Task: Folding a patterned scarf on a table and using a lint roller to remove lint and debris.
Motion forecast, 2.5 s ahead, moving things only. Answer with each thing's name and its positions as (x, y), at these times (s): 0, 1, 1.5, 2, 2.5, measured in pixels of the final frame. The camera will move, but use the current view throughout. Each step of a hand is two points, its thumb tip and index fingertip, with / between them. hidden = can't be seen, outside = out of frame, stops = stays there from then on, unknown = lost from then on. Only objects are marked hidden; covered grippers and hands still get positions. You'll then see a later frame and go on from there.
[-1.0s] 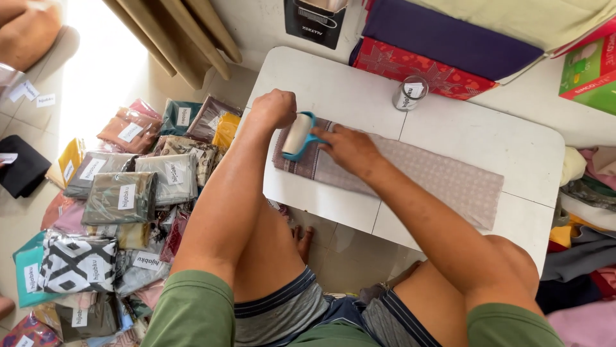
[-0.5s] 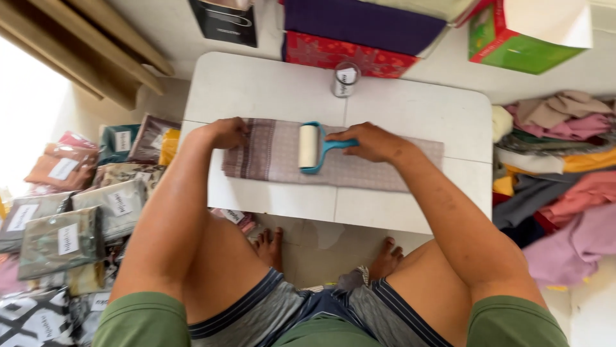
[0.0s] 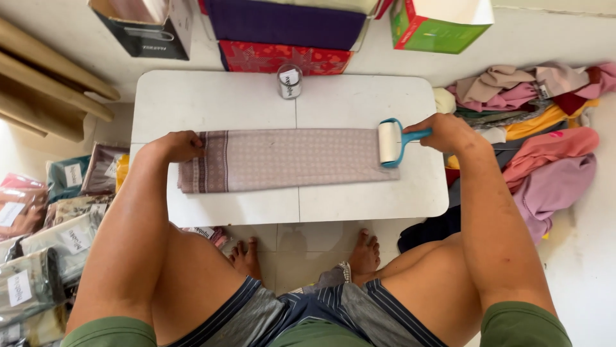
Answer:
blue-handled lint roller: (395, 143) (439, 40) stops
mauve patterned scarf: (291, 158) (291, 158) (291, 158) (297, 171) (318, 161)
left hand: (205, 156)/(197, 149) (219, 153)/(220, 140) (228, 144)/(233, 118) (292, 149)/(286, 128) (337, 154)/(330, 138)
right hand: (422, 145)/(406, 131) (434, 34)/outside (376, 147)/(398, 135) (380, 134)/(388, 129) (403, 133)/(412, 121)

